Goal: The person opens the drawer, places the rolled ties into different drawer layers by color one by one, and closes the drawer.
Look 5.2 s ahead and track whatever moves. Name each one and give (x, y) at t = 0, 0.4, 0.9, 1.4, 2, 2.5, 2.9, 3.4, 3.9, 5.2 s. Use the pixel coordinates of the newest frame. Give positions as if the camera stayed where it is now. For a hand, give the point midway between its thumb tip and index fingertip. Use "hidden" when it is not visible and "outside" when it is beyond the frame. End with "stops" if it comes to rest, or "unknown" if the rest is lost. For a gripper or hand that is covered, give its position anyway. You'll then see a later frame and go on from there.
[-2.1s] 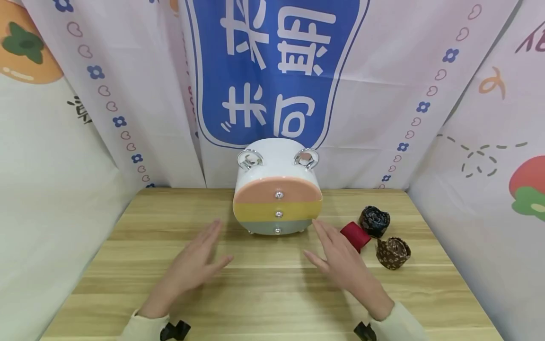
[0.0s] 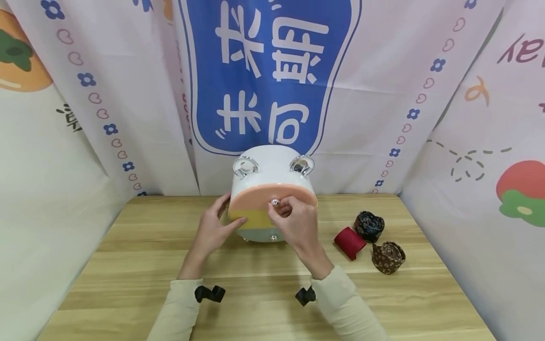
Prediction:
peach-pink drawer with silver knob: (273, 196) (273, 198) (273, 202) (275, 205) (275, 208) (276, 211) (275, 213) stops
right hand: (266, 207) (267, 208) (268, 214) (270, 220) (271, 225) (273, 230) (273, 234) (272, 239) (272, 242) (336, 239)

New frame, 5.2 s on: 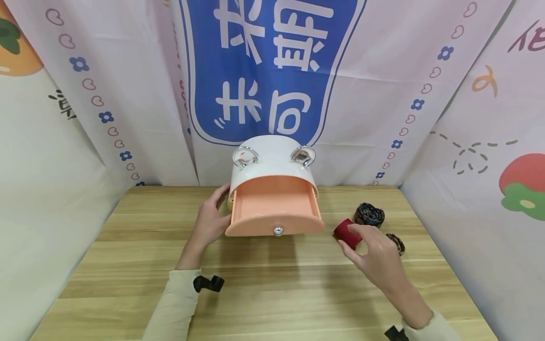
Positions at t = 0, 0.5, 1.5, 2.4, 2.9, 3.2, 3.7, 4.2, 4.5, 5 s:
rolled red tie: (347, 233) (349, 232) (346, 231) (346, 229) (348, 223) (351, 216) (348, 208) (342, 196) (337, 188) (326, 185)
right hand: (337, 232) (342, 230) (339, 231) (340, 228) (341, 223) (343, 217) (338, 210) (331, 200) (324, 192) (311, 189)

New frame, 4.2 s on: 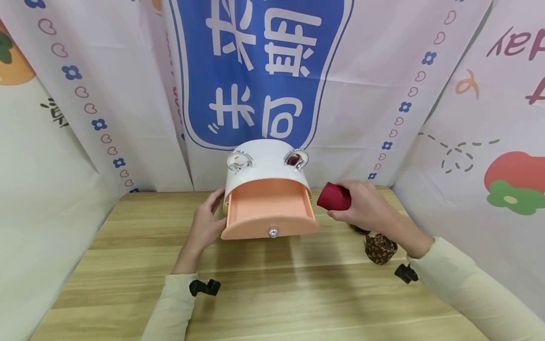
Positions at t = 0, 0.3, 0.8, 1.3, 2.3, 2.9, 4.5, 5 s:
rolled red tie: (334, 197) (328, 188) (317, 186) (301, 191) (278, 198) (271, 200) stops
right hand: (324, 201) (317, 193) (304, 191) (287, 197) (264, 202) (257, 203) (271, 203) (281, 195)

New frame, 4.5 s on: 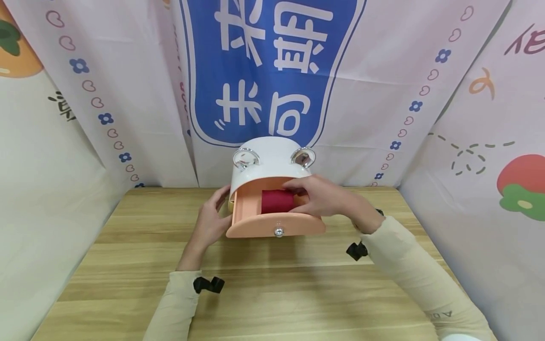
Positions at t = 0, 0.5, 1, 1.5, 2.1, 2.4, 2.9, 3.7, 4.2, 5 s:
peach-pink drawer with silver knob: (276, 215) (276, 215) (276, 215) (276, 215) (276, 215) (276, 215) (276, 215) (277, 213) (277, 210) (275, 201)
right hand: (277, 202) (288, 194) (297, 192) (301, 216) (286, 244) (282, 249) (271, 244) (269, 236) (269, 231) (267, 217)

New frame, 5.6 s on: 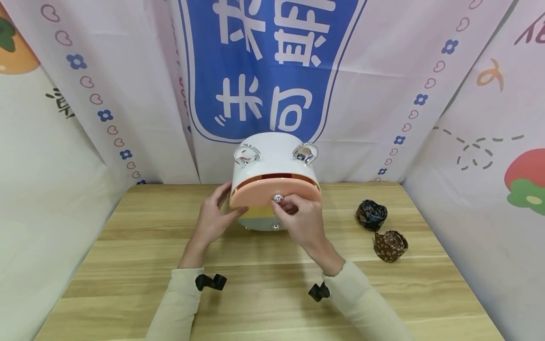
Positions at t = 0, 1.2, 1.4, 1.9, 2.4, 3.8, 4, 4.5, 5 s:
yellow drawer with silver knob: (266, 212) (266, 212) (266, 212) (266, 212) (271, 208) (273, 208) (274, 210) (276, 213) (277, 216)
left hand: (234, 194) (234, 194) (233, 194) (231, 186) stops
right hand: (268, 204) (268, 197) (267, 197) (271, 209) (270, 215) (269, 218) (269, 220) (270, 225) (271, 230)

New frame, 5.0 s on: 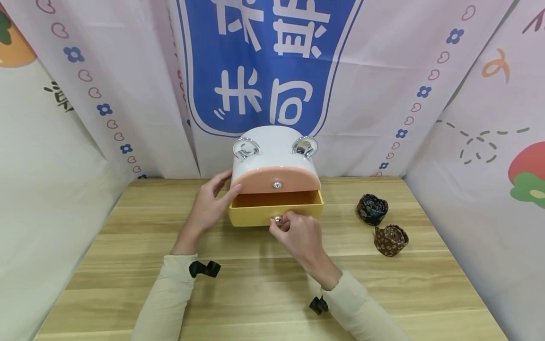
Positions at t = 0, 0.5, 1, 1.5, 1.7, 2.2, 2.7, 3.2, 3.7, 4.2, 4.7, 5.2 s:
yellow drawer with silver knob: (276, 210) (275, 214) (276, 217) (277, 220) stops
right hand: (270, 225) (270, 233) (271, 239) (273, 245) (273, 247) (273, 251) (273, 252) (304, 259) (366, 245) (391, 235) (387, 235) (381, 238)

